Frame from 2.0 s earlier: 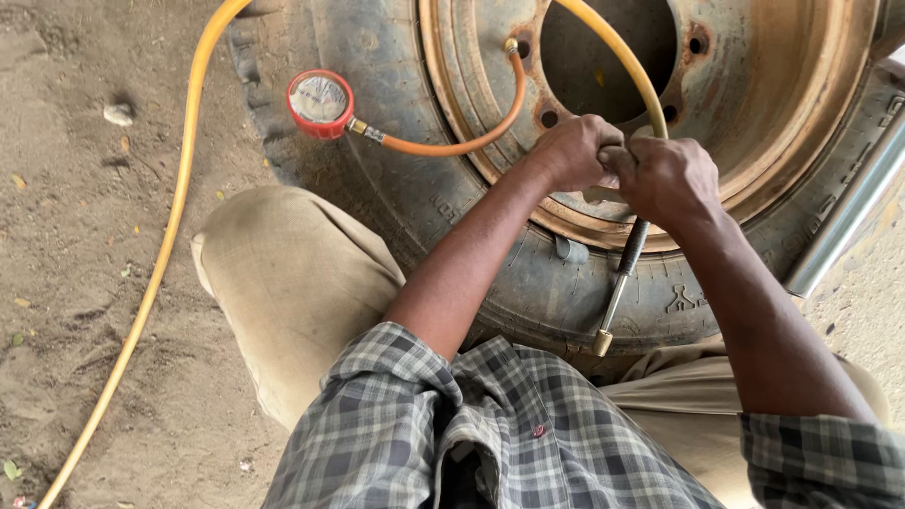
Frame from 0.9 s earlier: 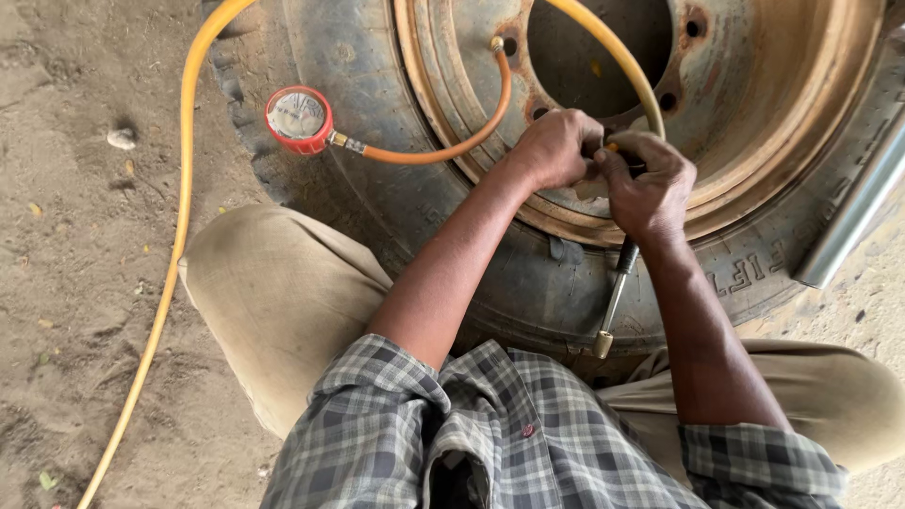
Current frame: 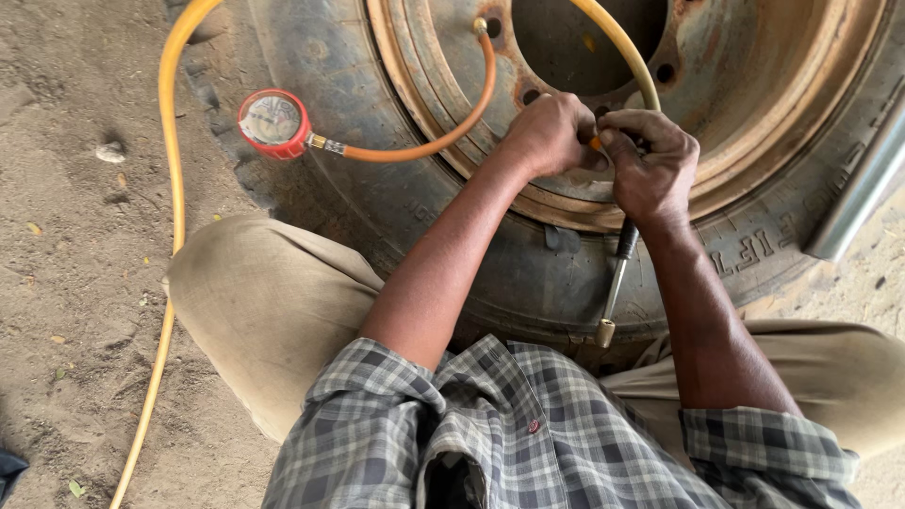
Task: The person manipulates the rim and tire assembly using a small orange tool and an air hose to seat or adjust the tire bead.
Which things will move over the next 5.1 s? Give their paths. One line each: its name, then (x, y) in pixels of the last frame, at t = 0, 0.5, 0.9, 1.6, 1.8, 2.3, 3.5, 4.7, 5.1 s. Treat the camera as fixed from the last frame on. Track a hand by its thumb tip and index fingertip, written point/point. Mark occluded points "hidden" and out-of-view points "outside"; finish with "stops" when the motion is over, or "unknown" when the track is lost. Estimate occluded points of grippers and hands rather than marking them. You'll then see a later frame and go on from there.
small orange valve tool: (595, 143) (600, 144) (606, 148) (596, 155) hidden hidden hidden hidden (608, 171)
left hand: (602, 171)/(591, 151) (590, 168)/(601, 152) (589, 169)/(596, 156) (563, 166)/(580, 173) (568, 169)/(575, 174) (574, 182)/(571, 180) (582, 183)/(572, 181) (598, 174)/(590, 170) (606, 160)/(596, 176)
right hand: (605, 134)/(602, 124) (601, 144)/(598, 131) (610, 143)/(607, 127) (584, 173)/(586, 163) (585, 162)/(603, 180) (596, 176)/(605, 183) (599, 178)/(601, 171) (596, 192)/(594, 181) (595, 180)/(618, 170)

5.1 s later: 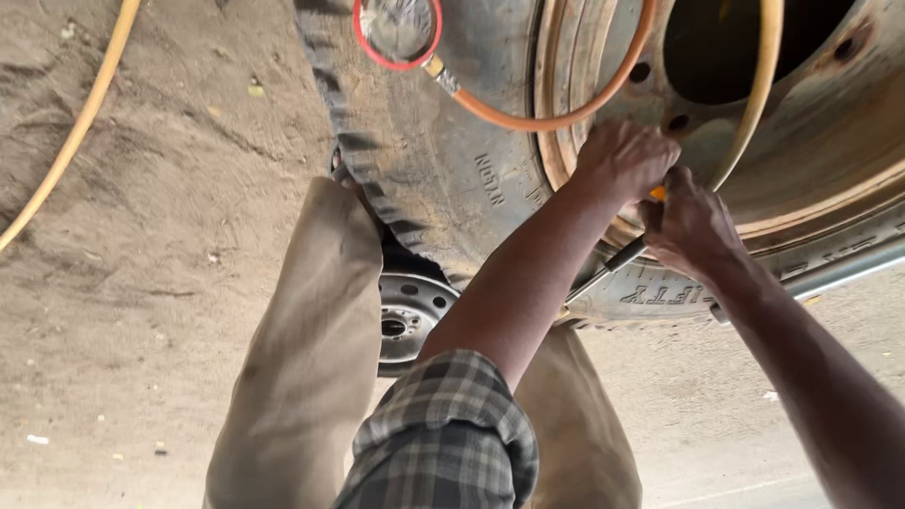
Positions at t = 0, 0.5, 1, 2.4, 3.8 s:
small orange valve tool: (658, 192) hidden hidden hidden (611, 296)
left hand: (649, 152)/(633, 164) (637, 170)/(633, 166) (649, 160)/(641, 159) (552, 318)/(546, 310) (563, 298)/(573, 276)
right hand: (646, 200)/(663, 190) (650, 196)/(638, 205) (655, 202)/(662, 209) (652, 184)/(654, 213) (618, 301)/(606, 292)

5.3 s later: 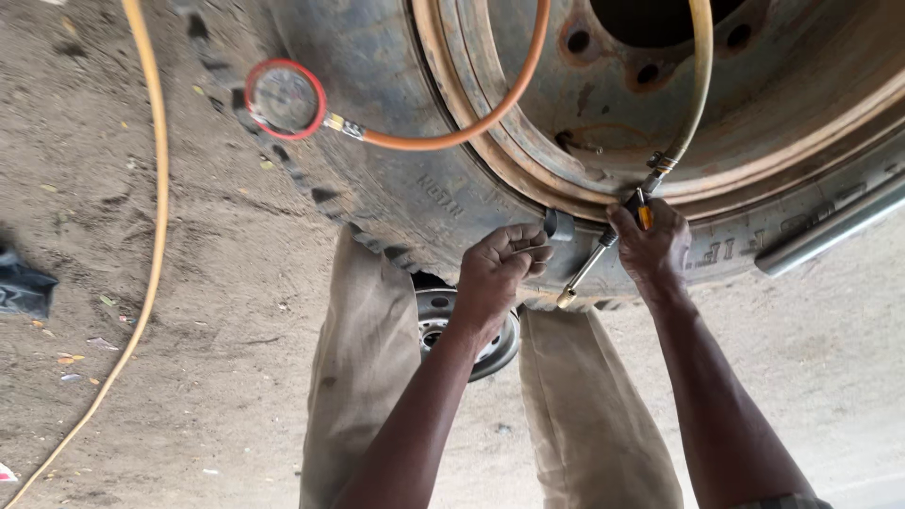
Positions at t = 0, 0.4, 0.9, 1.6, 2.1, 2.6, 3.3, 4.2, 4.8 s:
small orange valve tool: (645, 213) (894, 16) (652, 374) (678, 471) outside outside outside hidden hidden
yellow air hose with metal chuck: (624, 218) (836, 15) outside stops
left hand: (526, 256)/(538, 233) (533, 260)/(536, 240) (525, 272)/(534, 254) outside/(607, 485) unknown
right hand: (612, 208)/(628, 219) (860, 6)/outside (631, 353)/(635, 353) (646, 458)/(641, 443) outside outside outside outside (751, 498)/(741, 469)

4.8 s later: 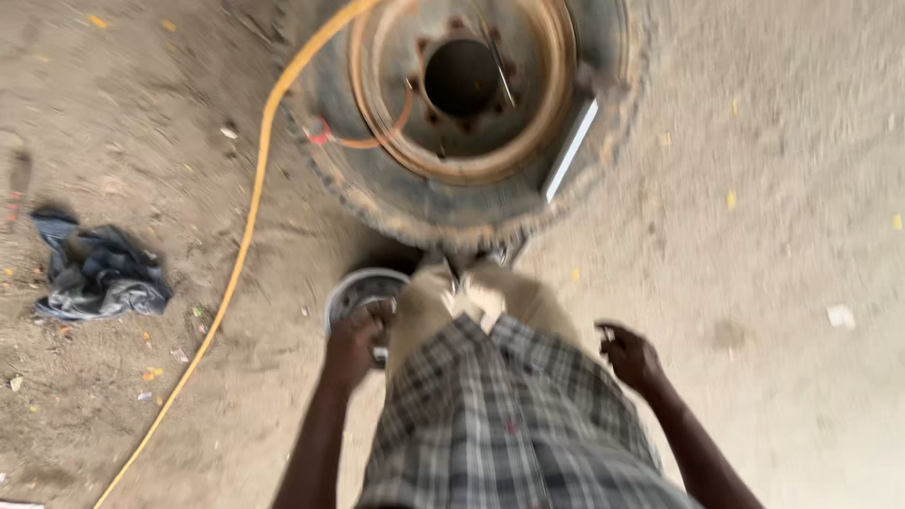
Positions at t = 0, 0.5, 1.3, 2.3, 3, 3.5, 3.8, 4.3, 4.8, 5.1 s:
small orange valve tool: hidden hidden hidden hidden (448, 163) (421, 128) (410, 128) (410, 129) (403, 131) (403, 132)
left hand: (375, 319)/(391, 307) (438, 386)/(413, 383) (397, 268)/(392, 276) (371, 147)/(367, 146) (421, 153)/(398, 109) (424, 165)/(399, 130) (421, 163)/(396, 125) (418, 161)/(397, 129) (411, 161)/(400, 130) (409, 161)/(402, 130)
right hand: (603, 333)/(595, 317) (624, 367)/(629, 366) (530, 239)/(519, 232) (452, 168)/(449, 159) (455, 170)/(454, 161) (418, 134)/(417, 117) (407, 136)/(403, 107) (407, 137)/(402, 110) (402, 138)/(391, 115) (400, 136)/(396, 123)

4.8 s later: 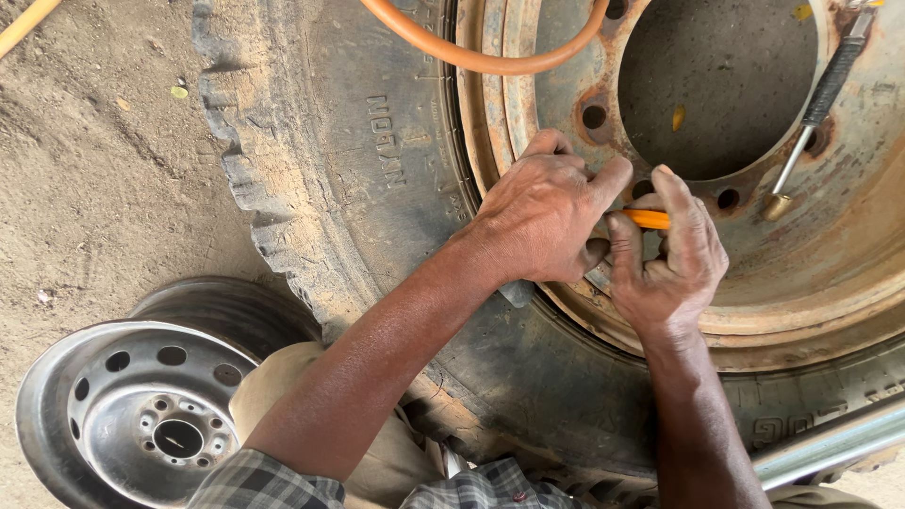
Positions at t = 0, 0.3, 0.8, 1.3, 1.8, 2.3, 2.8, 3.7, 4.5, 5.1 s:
small orange valve tool: (645, 218) (637, 216) (608, 216) (616, 205) (627, 207) (638, 209) (651, 212) hidden hidden (689, 220)
left hand: (572, 255)/(608, 185) (568, 249)/(612, 188) (564, 225)/(607, 178) (561, 230)/(601, 178) (558, 240)/(605, 183) (577, 233)/(604, 195) (603, 217)/(603, 223) (620, 233)/(621, 228) (622, 226)/(617, 232) (626, 242)/(606, 241)
right hand: (610, 213)/(663, 172) (616, 213)/(639, 185) (617, 205)/(646, 220) (625, 204)/(655, 227) (623, 218)/(614, 214) (630, 235)/(617, 213) (656, 203)/(670, 220) (686, 231)/(687, 217) (678, 208)/(679, 252) (671, 242)/(669, 203)

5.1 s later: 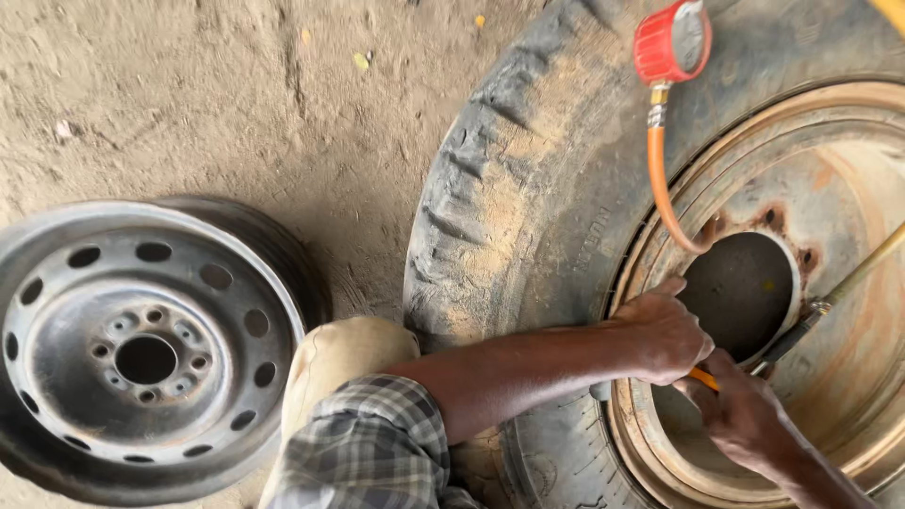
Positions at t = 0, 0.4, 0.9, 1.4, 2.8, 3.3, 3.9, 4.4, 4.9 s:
small orange valve tool: (703, 378) (700, 374) (696, 370) hidden (685, 362) (711, 370) (696, 337) (709, 354) (732, 356)
left hand: (677, 372)/(659, 365) (680, 375)/(667, 372) (671, 362)/(680, 366) (669, 353)/(678, 358) (661, 342)/(661, 344) (674, 361)/(685, 330) (662, 335)/(666, 326) (675, 356)/(684, 325) (678, 359)/(679, 331)
right hand: (687, 387)/(689, 360) (697, 369)/(691, 398) (708, 370)/(705, 366) (692, 376)/(691, 360) (698, 368)/(692, 371) (694, 361)/(705, 356) (711, 339)/(715, 330) (732, 345)/(741, 340) (733, 356)/(744, 350)

